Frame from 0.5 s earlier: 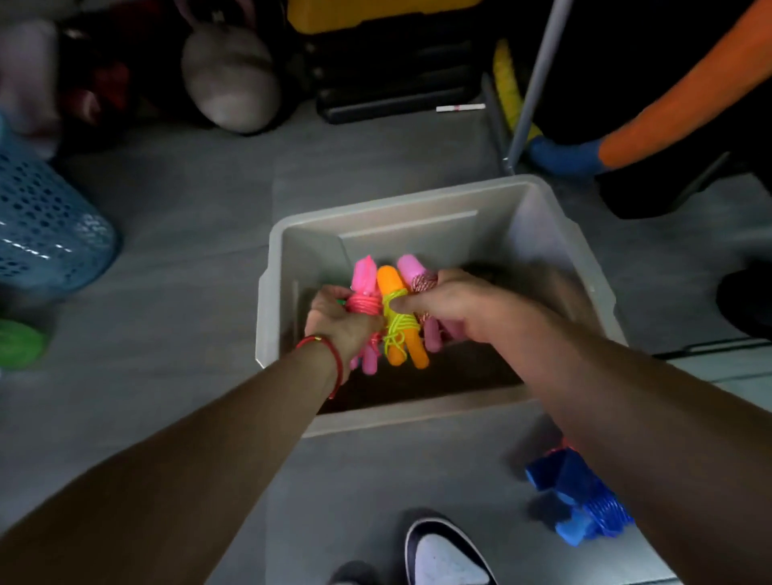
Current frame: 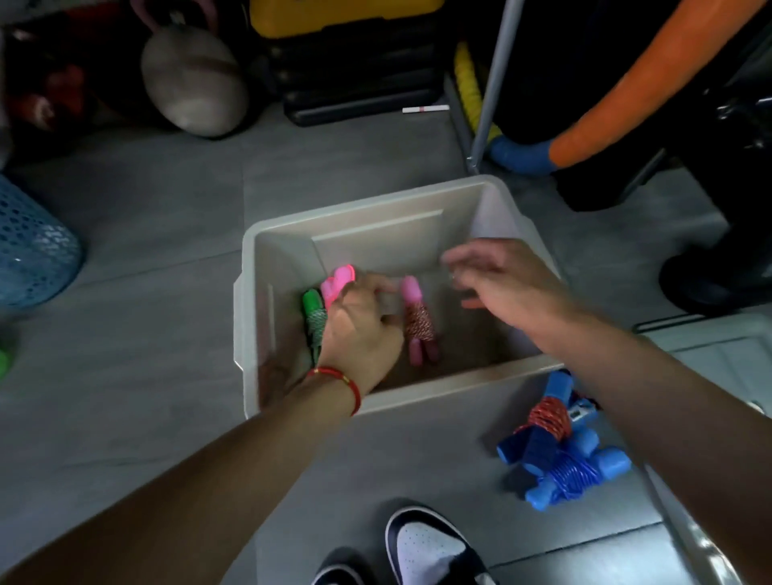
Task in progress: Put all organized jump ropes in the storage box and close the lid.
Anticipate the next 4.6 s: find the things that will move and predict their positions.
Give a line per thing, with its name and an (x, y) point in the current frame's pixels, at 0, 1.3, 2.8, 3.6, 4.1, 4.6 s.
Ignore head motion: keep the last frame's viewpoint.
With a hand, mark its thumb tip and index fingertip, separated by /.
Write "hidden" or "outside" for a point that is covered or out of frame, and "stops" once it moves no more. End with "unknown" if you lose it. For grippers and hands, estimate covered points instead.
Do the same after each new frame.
bunch of pink and orange jump ropes: (376, 311) (362, 333) (362, 333) (362, 333) hidden hidden
bunch of blue-handled jump ropes: (562, 444) (506, 239) (439, 313) hidden hidden hidden
gray-green box lid with white handle: (718, 404) (718, 404) (738, 469) (426, 266) (389, 298) (388, 291)
left hand: (392, 307)/(399, 287) (387, 394)/(368, 352) (387, 385)/(380, 348) (134, 307)/(196, 313) (249, 343)/(238, 344) (258, 334)/(267, 345)
right hand: (457, 276)/(439, 264) (473, 303)/(525, 186) (660, 484)/(672, 425) (454, 403)/(383, 356) (424, 319)/(424, 310) (499, 243)/(534, 257)

